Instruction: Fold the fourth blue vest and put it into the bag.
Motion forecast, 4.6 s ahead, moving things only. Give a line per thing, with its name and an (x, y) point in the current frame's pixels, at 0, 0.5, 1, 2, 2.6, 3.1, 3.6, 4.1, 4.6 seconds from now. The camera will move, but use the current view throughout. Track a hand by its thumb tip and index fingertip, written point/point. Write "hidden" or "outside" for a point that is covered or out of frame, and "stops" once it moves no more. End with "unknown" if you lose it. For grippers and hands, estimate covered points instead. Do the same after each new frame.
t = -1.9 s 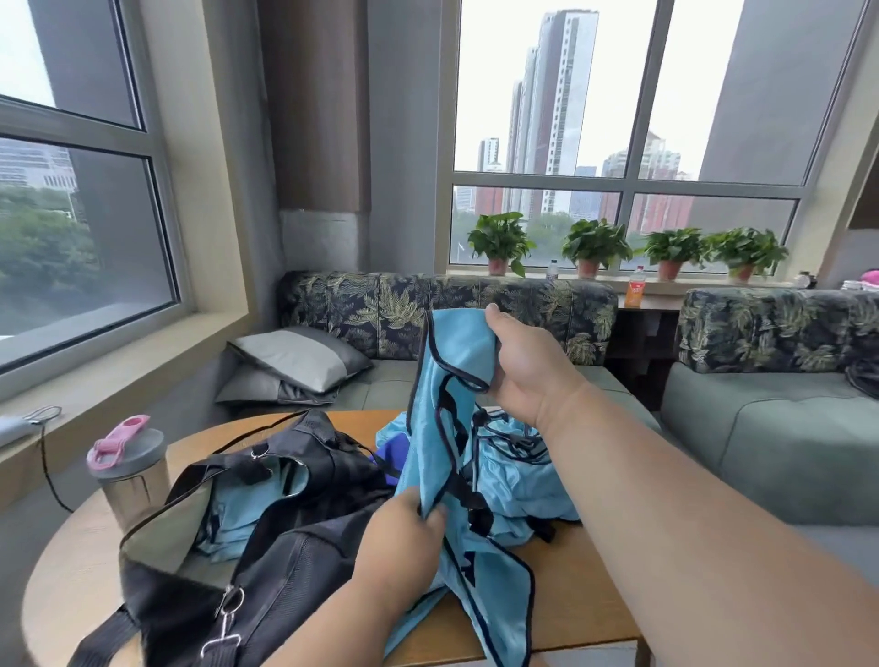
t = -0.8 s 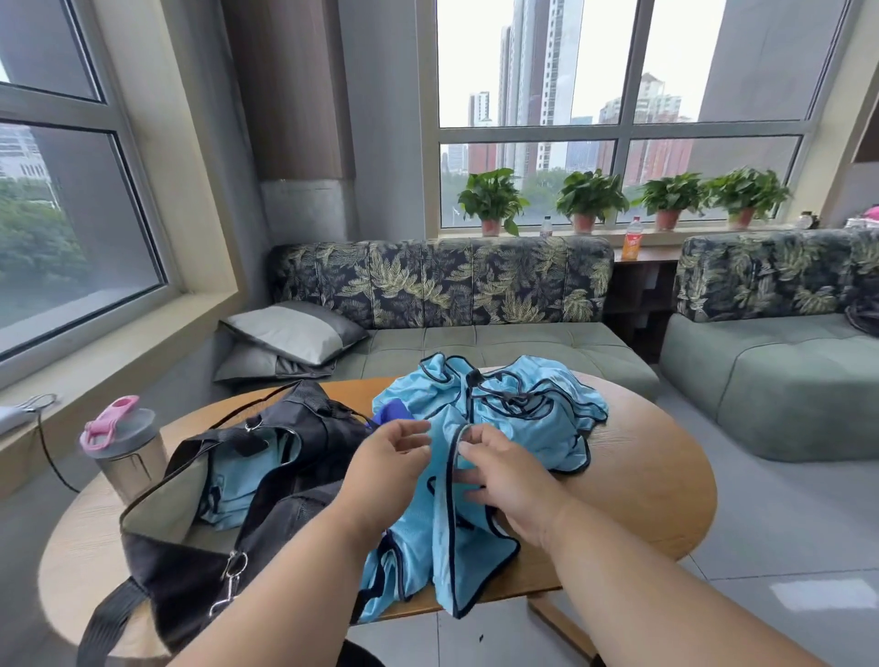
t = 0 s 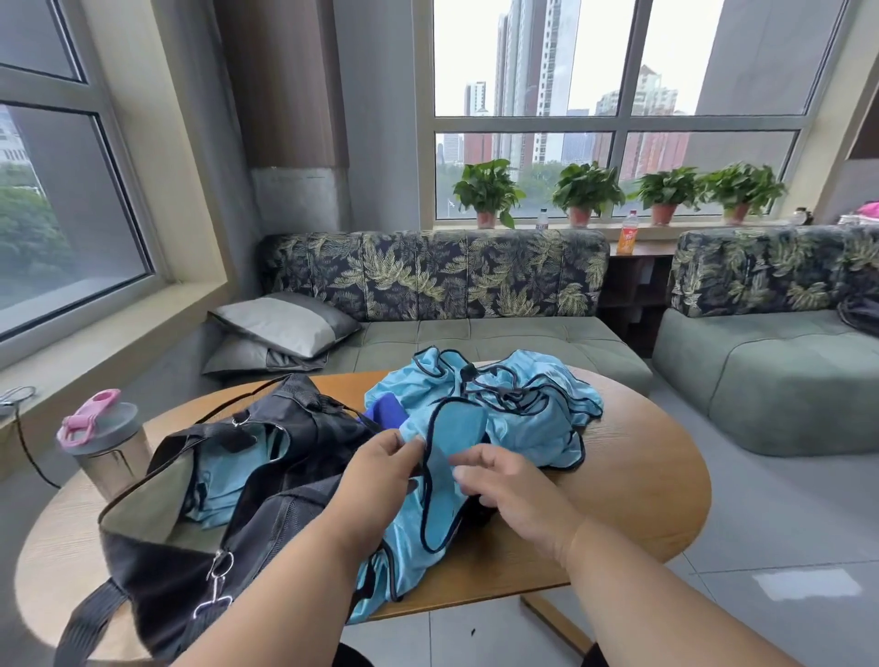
light blue vest with black trim: (429, 502) (427, 513) (438, 495) (444, 484) (447, 490) (436, 492) (442, 479) (472, 435) (475, 438)
left hand: (426, 437)/(420, 457) (460, 416)/(432, 431) (447, 393)/(436, 415) (451, 405)/(441, 367) (434, 403)/(433, 374) (430, 403)/(428, 370) (449, 402)/(440, 358) (458, 228)/(471, 199) (459, 248)/(466, 197)
right hand: (451, 471)/(447, 463) (434, 470)/(467, 446) (484, 411)/(469, 416) (501, 358)/(486, 372) (506, 384)/(490, 378) (497, 384)/(484, 383) (510, 345)/(496, 350) (507, 254)/(518, 212) (483, 488)/(489, 477)

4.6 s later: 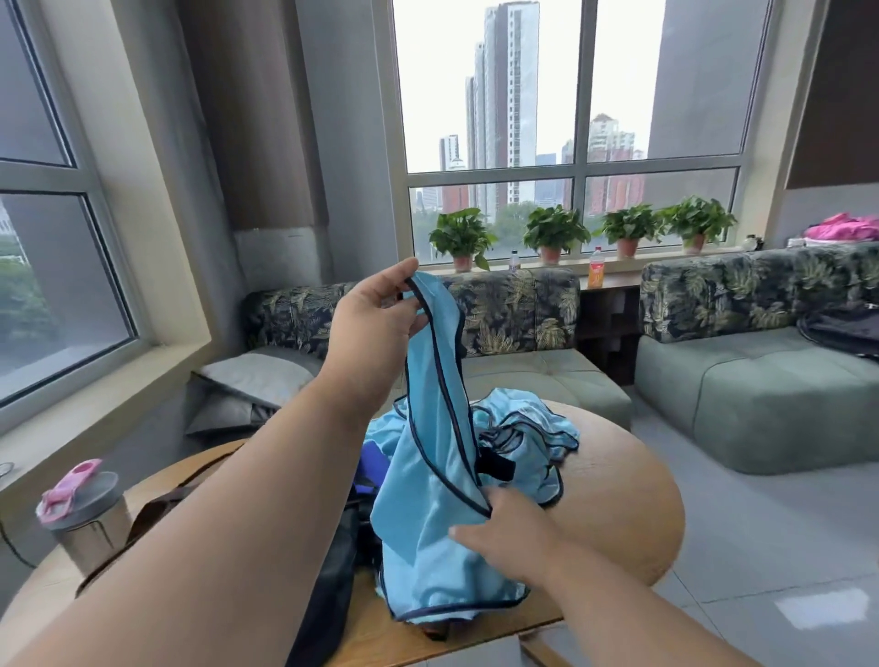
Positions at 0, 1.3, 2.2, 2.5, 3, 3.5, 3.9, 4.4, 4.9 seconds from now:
light blue vest with black trim: (437, 481) (417, 516) (433, 499) (442, 439) (435, 469) (433, 512) (433, 531) (438, 519) (433, 537)
left hand: (410, 309)/(412, 266) (421, 466)/(423, 459) (391, 463)/(406, 390) (306, 424)/(323, 353) (264, 424)/(240, 427) (324, 415)/(327, 380) (375, 421)/(399, 374) (368, 434)/(366, 478) (383, 436)/(402, 432)
right hand: (451, 529)/(459, 518) (446, 463)/(448, 475) (494, 380)/(488, 387) (539, 273)/(528, 274) (564, 280)/(553, 269) (508, 345)/(491, 342) (395, 423)/(387, 418) (430, 407)/(424, 404) (418, 425)/(433, 440)

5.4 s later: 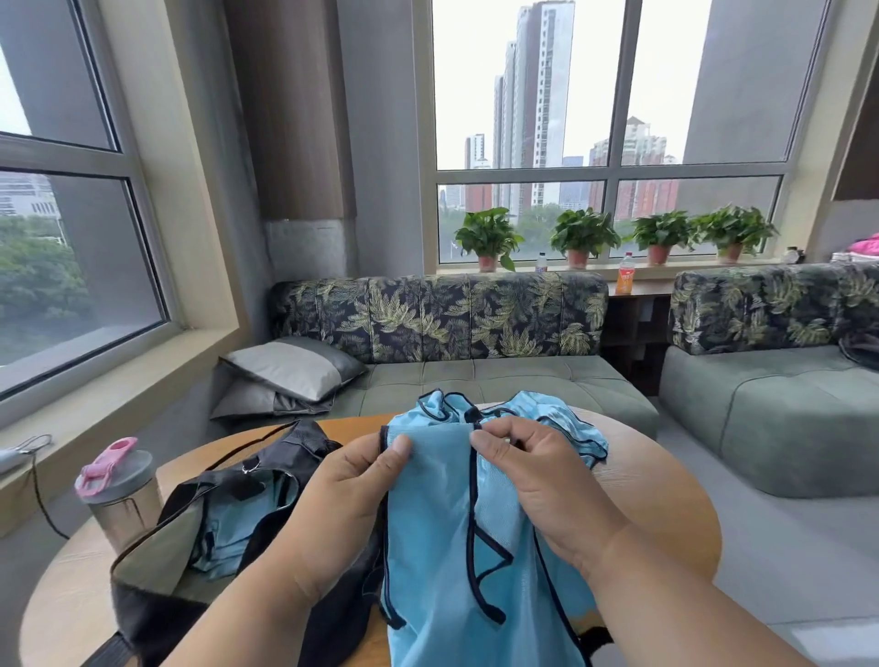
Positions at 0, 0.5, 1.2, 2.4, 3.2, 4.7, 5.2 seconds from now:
light blue vest with black trim: (467, 550) (463, 574) (468, 571) (416, 386) (415, 471) (423, 481) (443, 477)
left hand: (406, 443)/(432, 449) (409, 467)/(401, 479) (406, 464)/(413, 463) (80, 100)/(94, 122) (229, 177)/(260, 253) (370, 342)/(345, 363) (391, 354)/(367, 301)
right hand: (469, 434)/(467, 438) (468, 463)/(467, 456) (478, 460)/(483, 456) (676, 121)/(685, 105) (560, 228)/(544, 217) (439, 340)/(445, 354) (455, 335)/(457, 348)

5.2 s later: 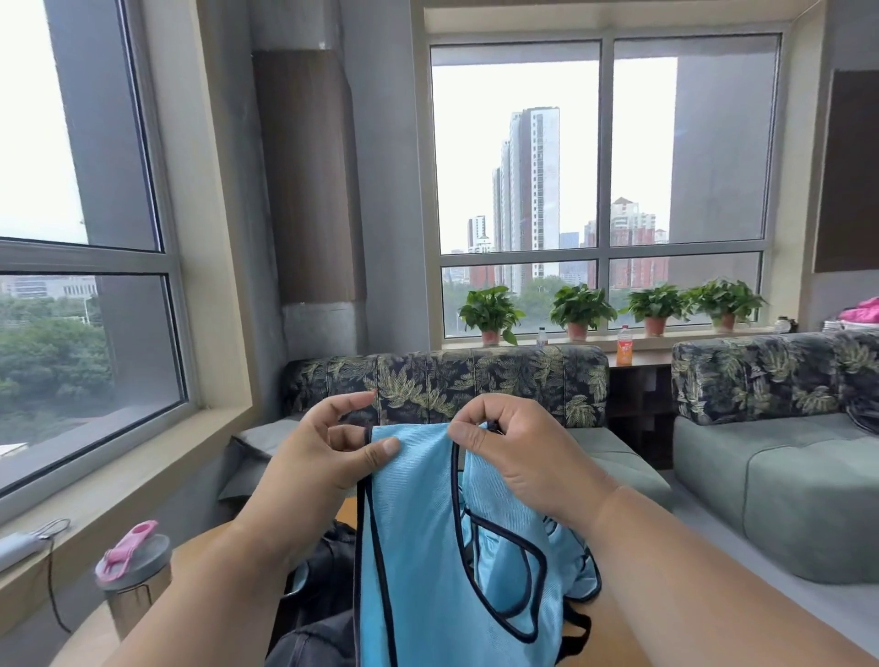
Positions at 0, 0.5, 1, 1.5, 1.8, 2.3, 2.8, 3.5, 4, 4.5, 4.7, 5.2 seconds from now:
light blue vest with black trim: (442, 553) (444, 555) (467, 555) (460, 554) (455, 585) (462, 600) (466, 608) (422, 602) (428, 614) (430, 615) (434, 615) (445, 602)
left hand: (398, 442)/(379, 396) (383, 416)/(388, 436) (420, 403)/(425, 419) (415, 405)/(424, 422) (428, 417)/(437, 429) (444, 429)/(448, 453) (442, 457)/(451, 476) (380, 441)/(394, 450) (385, 445)/(397, 453) (381, 450)/(393, 457) (384, 451)/(394, 456) (388, 459)/(399, 469)
right hand: (451, 425)/(453, 436) (450, 423)/(453, 433) (470, 391)/(463, 382) (460, 392)/(458, 388) (436, 402)/(441, 399) (460, 418)/(482, 386) (466, 425)/(483, 390) (442, 503)/(458, 511) (436, 515)/(455, 524) (432, 522)/(447, 526) (429, 514)/(437, 504) (459, 488)/(455, 506)

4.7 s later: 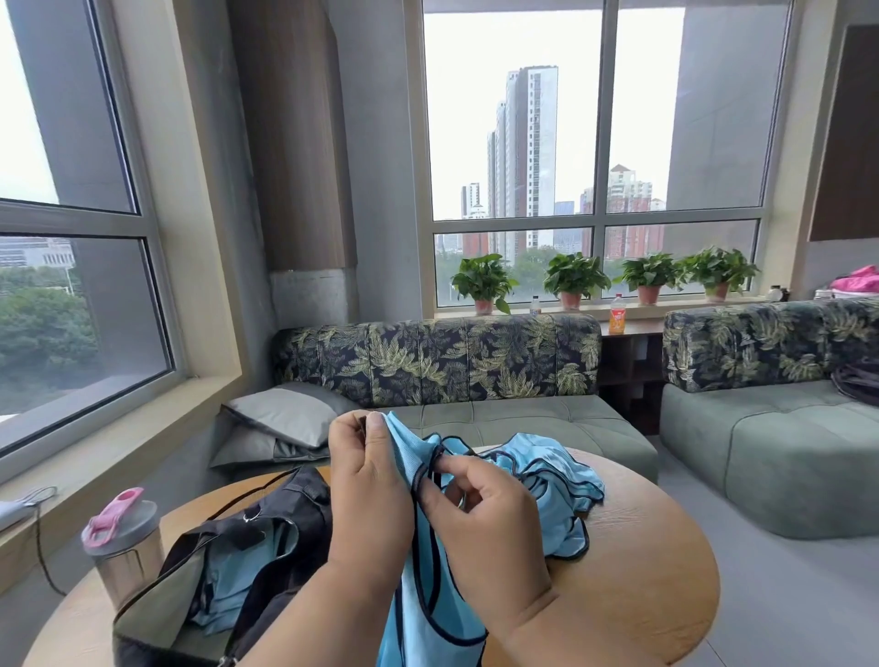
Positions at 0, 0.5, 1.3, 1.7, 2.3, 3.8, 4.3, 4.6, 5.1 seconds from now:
light blue vest with black trim: (423, 578) (434, 565) (448, 574) (447, 576) (441, 572) (450, 581) (449, 577) (429, 572) (403, 578)
left hand: (370, 414)/(382, 420) (375, 423)/(386, 433) (410, 495)/(393, 449) (410, 497)/(432, 480) (411, 478)/(392, 442) (412, 469)/(425, 453) (409, 458)/(421, 468) (398, 442)/(416, 449) (314, 434)/(329, 442)
right hand: (418, 478)/(427, 469) (450, 452)/(445, 470) (447, 457)/(442, 458) (451, 457)/(446, 461) (452, 459)/(450, 463) (453, 463)/(455, 470) (441, 487)/(472, 491) (430, 543)/(422, 533) (440, 528)/(476, 556)

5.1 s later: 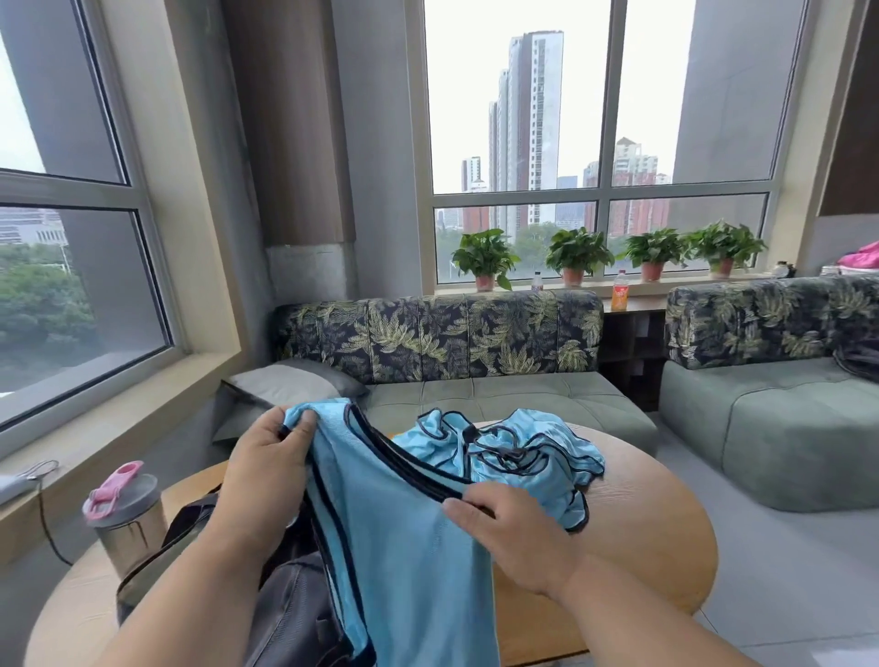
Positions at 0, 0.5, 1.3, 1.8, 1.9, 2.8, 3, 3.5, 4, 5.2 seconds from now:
light blue vest with black trim: (405, 550) (444, 551) (428, 536) (419, 526) (429, 542) (449, 536) (456, 539) (452, 544) (449, 574) (495, 599)
left hand: (313, 407)/(328, 416) (376, 449)/(406, 462) (359, 432)/(380, 439) (358, 387)/(392, 408) (352, 423)/(403, 449) (422, 523)/(457, 525) (400, 506)/(446, 512) (388, 492)/(437, 498) (401, 508)/(418, 504) (439, 544)/(441, 506)
right hand: (443, 501)/(479, 529) (442, 465)/(450, 452) (471, 429)/(479, 428) (450, 478)/(423, 482) (451, 469)/(423, 476) (474, 441)/(443, 454) (487, 443)/(457, 451) (490, 449)/(454, 459) (482, 478)/(453, 492) (535, 498)/(516, 488)

